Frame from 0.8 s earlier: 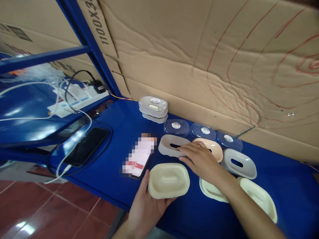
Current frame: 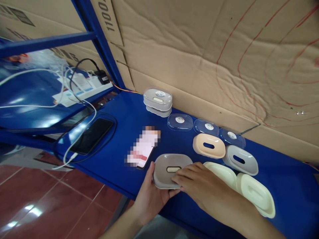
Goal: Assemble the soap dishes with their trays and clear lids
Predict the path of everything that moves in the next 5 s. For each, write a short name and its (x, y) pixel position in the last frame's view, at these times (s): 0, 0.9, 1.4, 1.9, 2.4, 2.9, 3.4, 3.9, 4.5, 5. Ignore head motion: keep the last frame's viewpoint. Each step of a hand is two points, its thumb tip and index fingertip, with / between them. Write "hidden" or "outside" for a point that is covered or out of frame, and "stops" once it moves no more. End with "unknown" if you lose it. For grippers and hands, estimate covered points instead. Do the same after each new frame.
cream soap dish tray: (173, 170) (176, 174) (177, 177) hidden hidden hidden hidden hidden hidden hidden
taupe gray slotted soap dish: (172, 171) (176, 176) (177, 179) (182, 177) (189, 186) (191, 188) (186, 194) (198, 195) (180, 122) (179, 121)
clear lid with sticker: (180, 121) (177, 125) (176, 133) (184, 174) (191, 185) (193, 187) (187, 190) (198, 188) (181, 119) (180, 118)
left hand: (156, 161)/(176, 162) (158, 165)/(175, 164) (160, 168)/(175, 167) (161, 166)/(182, 168) (171, 177)/(191, 177) (182, 186)/(192, 170) (168, 168)/(178, 170) (174, 187)/(198, 180) (178, 129)/(183, 120) (199, 152)/(189, 160)
right hand: (184, 188)/(172, 185) (178, 137)/(175, 125) (177, 144)/(177, 127) (192, 198)/(187, 164) (195, 207)/(194, 177) (194, 208)/(196, 182) (200, 205)/(194, 200) (209, 203)/(206, 188) (206, 179)/(207, 179) (202, 184)/(197, 181)

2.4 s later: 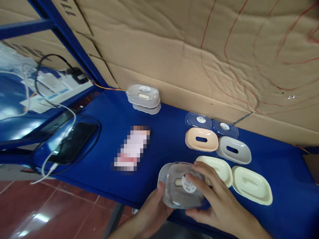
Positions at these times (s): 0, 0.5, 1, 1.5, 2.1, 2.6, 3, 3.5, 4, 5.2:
cream soap dish tray: (216, 170) (216, 170) (216, 170) (216, 170) (219, 172) (211, 171) (204, 170) (194, 173) (193, 155) (189, 156)
taupe gray slotted soap dish: (180, 185) (183, 187) (178, 193) (190, 194) (170, 118) stops
peach slotted soap dish: (201, 139) (201, 139) (201, 139) (201, 139) (201, 139) (201, 139) (201, 139) (202, 140) (192, 156) (189, 158)
clear lid with sticker: (183, 184) (184, 186) (179, 189) (189, 187) (171, 115) stops
clear lid with sticker: (199, 121) (199, 121) (199, 121) (199, 121) (199, 121) (199, 121) (199, 121) (199, 121) (199, 121) (198, 130)
left hand: (160, 179)/(183, 175) (171, 188)/(184, 168) (158, 169)/(171, 169) (164, 189)/(188, 179) (168, 126)/(172, 116) (189, 149)/(181, 157) (193, 154)/(205, 168) (186, 153)/(201, 169) (178, 141)/(195, 151) (179, 143)/(188, 149)
right hand: (189, 205)/(185, 176) (188, 206)/(187, 181) (193, 203)/(185, 201) (201, 202)/(196, 188) (199, 174)/(200, 175) (196, 180)/(190, 178) (197, 192)/(191, 188) (210, 156)/(202, 146) (208, 177)/(197, 169) (198, 142)/(201, 128)

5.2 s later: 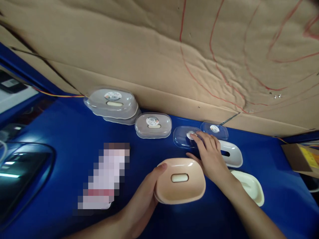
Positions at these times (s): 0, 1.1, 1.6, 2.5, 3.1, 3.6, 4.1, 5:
cream soap dish tray: (249, 187) (249, 187) (249, 187) (242, 184) (185, 182) (181, 176) (181, 178) (186, 179)
peach slotted soap dish: (180, 180) (182, 183) (181, 175) (187, 131) stops
light gray slotted soap dish: (230, 154) (230, 154) (230, 154) (230, 154) (230, 154) (222, 152) (224, 156) (186, 180)
clear lid with sticker: (188, 137) (184, 182) (183, 171) (188, 128) stops
left hand: (167, 163)/(178, 164) (167, 159)/(184, 165) (165, 157)/(184, 162) (174, 173)/(182, 180) (176, 168)/(194, 175) (167, 158)/(183, 160) (167, 160)/(181, 163) (177, 173)/(185, 171)
right hand: (189, 151)/(190, 135) (190, 201)/(187, 174) (195, 183)/(188, 167) (230, 192)/(227, 182) (186, 214)/(174, 206) (219, 164)/(220, 147) (222, 170)/(228, 149) (210, 167)/(210, 145)

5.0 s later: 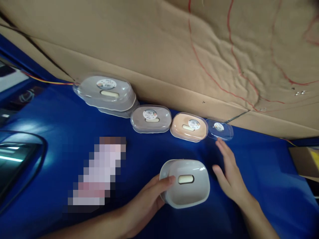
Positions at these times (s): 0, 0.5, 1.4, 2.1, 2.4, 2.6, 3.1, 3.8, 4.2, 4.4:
light gray slotted soap dish: (185, 183) (185, 182) (184, 181) (183, 178) (189, 186) (190, 181) (190, 182) (229, 145) (227, 144) (225, 140)
clear lid with sticker: (219, 129) (219, 143) (188, 183) (186, 177) (191, 191) (193, 193) (194, 194) (230, 143) (228, 142) (227, 137)
left hand: (176, 175)/(185, 171) (174, 172)/(184, 172) (167, 160)/(186, 166) (174, 167)/(186, 169) (177, 189)/(187, 171) (179, 211)/(186, 170) (179, 217)/(183, 171) (177, 178)/(178, 159) (175, 170)/(175, 168) (175, 168)/(176, 172)
right hand: (212, 169)/(214, 144) (214, 157)/(225, 138) (200, 211)/(200, 176) (197, 200)/(197, 171) (214, 200)/(209, 158) (214, 194)/(204, 159) (213, 201)/(205, 160) (249, 151)/(240, 141) (246, 146)/(238, 140) (236, 147)/(242, 137)

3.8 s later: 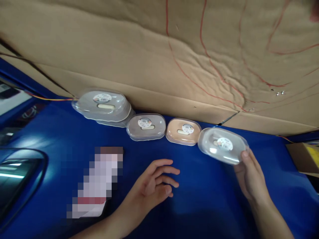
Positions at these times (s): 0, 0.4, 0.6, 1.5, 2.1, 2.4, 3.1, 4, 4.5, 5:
cream soap dish tray: hidden hidden hidden hidden hidden (181, 188) (182, 188) (182, 190) (199, 208) (214, 223)
taupe gray slotted soap dish: (146, 127) (146, 127) (146, 127) (151, 129) (182, 194) (178, 186) (179, 188) (185, 192) (177, 182) (168, 177)
clear lid with sticker: (146, 125) (146, 125) (146, 125) (151, 126) (180, 189) (157, 150) (154, 148) (145, 135) stops
left hand: (171, 183)/(173, 164) (168, 175)/(170, 173) (169, 173)/(170, 177) (150, 138)/(152, 114) (182, 233)/(189, 171) (161, 167)/(160, 136) (160, 160)/(159, 134) (177, 216)/(186, 178) (174, 203)/(178, 167) (165, 190)/(169, 169)
right hand: (241, 151)/(234, 141) (239, 146)/(232, 140) (230, 147)/(236, 137) (222, 158)/(240, 139) (188, 219)/(189, 167) (190, 207)/(189, 165) (192, 207)/(189, 168) (198, 219)/(195, 165) (211, 220)/(196, 166) (246, 237)/(207, 178)

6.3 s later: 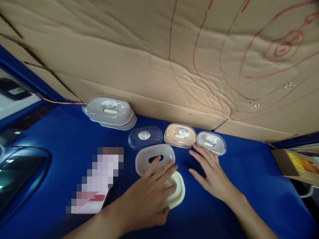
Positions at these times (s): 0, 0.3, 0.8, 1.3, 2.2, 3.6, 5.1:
cream soap dish tray: (172, 190) (166, 196) (159, 207) stops
cream soap dish tray: hidden hidden hidden (180, 172) (182, 171) (186, 197) (194, 186)
peach slotted soap dish: (180, 135) (177, 135) (173, 153) (180, 173) (181, 171) (186, 154) (186, 154)
clear lid with sticker: (181, 133) (179, 133) (178, 148) (181, 134) (177, 132) stops
left hand: (170, 211)/(175, 190) (173, 195)/(177, 184) (172, 171)/(155, 137) (182, 191)/(170, 151) (179, 192)/(171, 150) outside/(180, 169) (179, 202)/(183, 167)
right hand: (192, 168)/(188, 150) (181, 148)/(181, 126) (183, 170)/(180, 135) (184, 146)/(183, 133) (185, 196)/(173, 151) (201, 232)/(183, 159) (210, 155)/(214, 130)

